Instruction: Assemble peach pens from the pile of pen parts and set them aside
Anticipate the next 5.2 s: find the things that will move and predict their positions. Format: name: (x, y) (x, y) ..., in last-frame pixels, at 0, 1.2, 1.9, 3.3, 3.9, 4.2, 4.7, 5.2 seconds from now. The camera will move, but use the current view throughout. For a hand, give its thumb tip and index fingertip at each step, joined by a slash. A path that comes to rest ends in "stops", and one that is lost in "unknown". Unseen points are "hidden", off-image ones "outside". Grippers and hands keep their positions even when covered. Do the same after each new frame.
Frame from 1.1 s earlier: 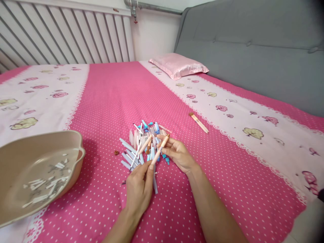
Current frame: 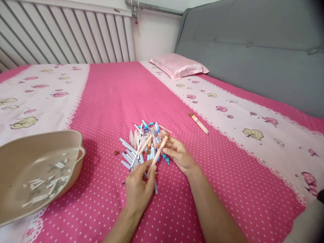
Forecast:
peach pen with brown top: (159, 151) (159, 150) (159, 154) (124, 146) (119, 150) (132, 149) (144, 156) (147, 151)
left hand: (155, 167)/(155, 162) (154, 167)/(155, 162) (156, 167)/(155, 164) (128, 156)/(129, 160) (118, 155)/(118, 155) (132, 154)/(131, 151) (153, 159)/(153, 160) (151, 158)/(149, 155)
right hand: (162, 150)/(159, 135) (161, 147)/(158, 137) (160, 152)/(158, 139) (177, 136)/(177, 131) (173, 139)/(175, 136) (169, 141)/(170, 137) (150, 163)/(148, 155) (160, 152)/(157, 144)

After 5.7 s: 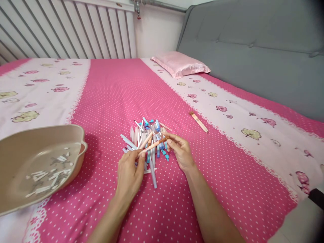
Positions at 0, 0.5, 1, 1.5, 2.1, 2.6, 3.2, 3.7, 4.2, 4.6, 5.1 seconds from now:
peach pen with brown top: (153, 146) (155, 148) (159, 153) (159, 153) (149, 148) (135, 149) (135, 145) (134, 154) (136, 152) (169, 120) (198, 123)
left hand: (144, 153)/(146, 154) (148, 156)/(149, 155) (157, 162)/(157, 162) (157, 162)/(156, 161) (153, 158)/(147, 157) (150, 155)/(139, 157) (146, 153)/(135, 146) (116, 144)/(117, 139) (118, 143)/(115, 138) (152, 160)/(147, 152) (160, 165)/(159, 158)
right hand: (167, 141)/(164, 134) (166, 142)/(162, 135) (166, 141)/(163, 135) (166, 141)/(163, 135) (164, 143)/(163, 139) (150, 176)/(150, 161) (148, 169)/(149, 162) (150, 170)/(149, 164) (150, 167)/(150, 162) (173, 138)/(174, 135) (202, 134)/(202, 132)

